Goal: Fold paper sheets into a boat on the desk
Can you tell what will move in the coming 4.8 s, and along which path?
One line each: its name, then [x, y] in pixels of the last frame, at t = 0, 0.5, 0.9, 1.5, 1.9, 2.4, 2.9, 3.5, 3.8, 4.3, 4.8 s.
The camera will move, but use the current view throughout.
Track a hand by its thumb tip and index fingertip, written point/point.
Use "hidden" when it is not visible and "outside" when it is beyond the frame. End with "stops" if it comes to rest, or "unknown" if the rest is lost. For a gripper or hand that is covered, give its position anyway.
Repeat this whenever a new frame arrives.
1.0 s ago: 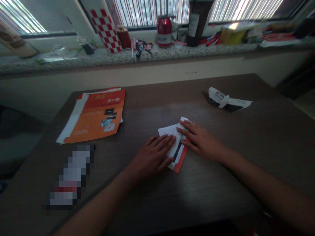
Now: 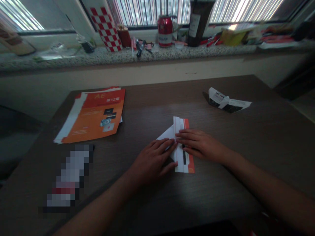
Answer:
right hand: [185, 150]/[175, 142] [186, 153]/[175, 143] [185, 154]/[174, 143] [185, 153]/[174, 142] [184, 152]/[175, 142] [184, 152]/[174, 143] [186, 149]/[175, 142] [184, 139]/[183, 139] [183, 139]/[184, 140] [183, 139]/[184, 140] [181, 125]/[181, 127]

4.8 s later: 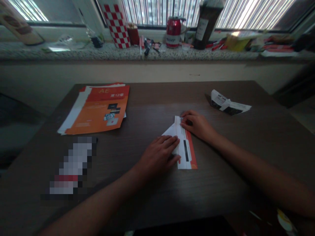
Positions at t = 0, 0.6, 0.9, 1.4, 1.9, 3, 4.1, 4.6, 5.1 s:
left hand: [179, 157]/[181, 141] [178, 157]/[180, 141] [178, 157]/[180, 140] [178, 156]/[181, 140] [178, 156]/[182, 141] [178, 156]/[182, 141] [175, 155]/[180, 141] [174, 155]/[180, 141] [174, 150]/[176, 138]
right hand: [182, 124]/[183, 126] [182, 118]/[182, 119] [184, 134]/[184, 134] [184, 143]/[186, 143] [186, 160]/[187, 160] [189, 166]/[189, 164] [189, 156]/[180, 143] [190, 139]/[182, 129] [187, 136]/[181, 128]

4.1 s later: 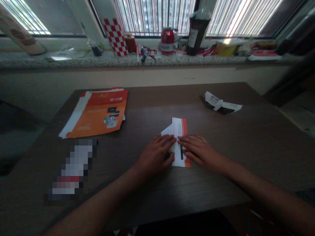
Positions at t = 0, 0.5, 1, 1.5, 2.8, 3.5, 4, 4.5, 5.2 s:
white and orange folded paper sheet: [176, 142] [176, 142] [171, 140] [168, 135] [169, 137] [169, 137] [169, 132] [173, 130] [170, 141]
left hand: [173, 154]/[177, 140] [172, 154]/[177, 140] [172, 149]/[173, 138] [166, 147]/[169, 136] [165, 153]/[169, 139] [164, 157]/[169, 139] [155, 144]/[162, 141] [152, 136]/[153, 133] [152, 134]/[154, 125]
right hand: [186, 154]/[177, 143] [187, 138]/[179, 129] [184, 136]/[178, 128] [184, 139]/[178, 129] [180, 147]/[174, 137] [181, 145]/[175, 136] [185, 144]/[179, 133] [194, 128]/[191, 128] [185, 132]/[187, 131]

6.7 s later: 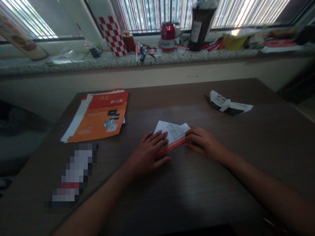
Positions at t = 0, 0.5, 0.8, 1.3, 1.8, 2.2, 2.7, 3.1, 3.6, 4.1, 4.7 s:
white and orange folded paper sheet: [170, 137] [171, 140] [171, 137] [171, 136] [171, 135] [171, 139] [174, 144] stops
left hand: [169, 159]/[170, 143] [167, 155]/[171, 146] [165, 150]/[170, 145] [162, 144]/[166, 140] [163, 142]/[167, 139] [168, 153]/[172, 144] [174, 163]/[178, 148] [175, 163]/[176, 145] [172, 160]/[173, 144] [172, 161]/[173, 144] [173, 160]/[177, 150]
right hand: [186, 144]/[185, 145] [185, 152]/[178, 143] [185, 147]/[180, 145] [184, 140]/[181, 137] [182, 141]/[178, 139] [184, 143]/[178, 135] [185, 144]/[177, 134] [186, 152]/[177, 145] stops

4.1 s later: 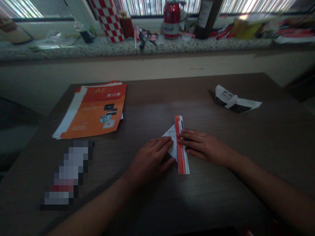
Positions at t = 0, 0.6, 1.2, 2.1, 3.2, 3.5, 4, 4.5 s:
left hand: [174, 160]/[175, 142] [174, 159]/[178, 148] [174, 158]/[178, 148] [181, 161]/[182, 140] [184, 159]/[182, 137] [184, 159]/[182, 137] [183, 155]/[183, 137] [181, 154]/[182, 137]
right hand: [187, 152]/[178, 144] [188, 151]/[178, 143] [188, 151]/[178, 144] [184, 140]/[176, 129] [183, 139]/[176, 126] stops

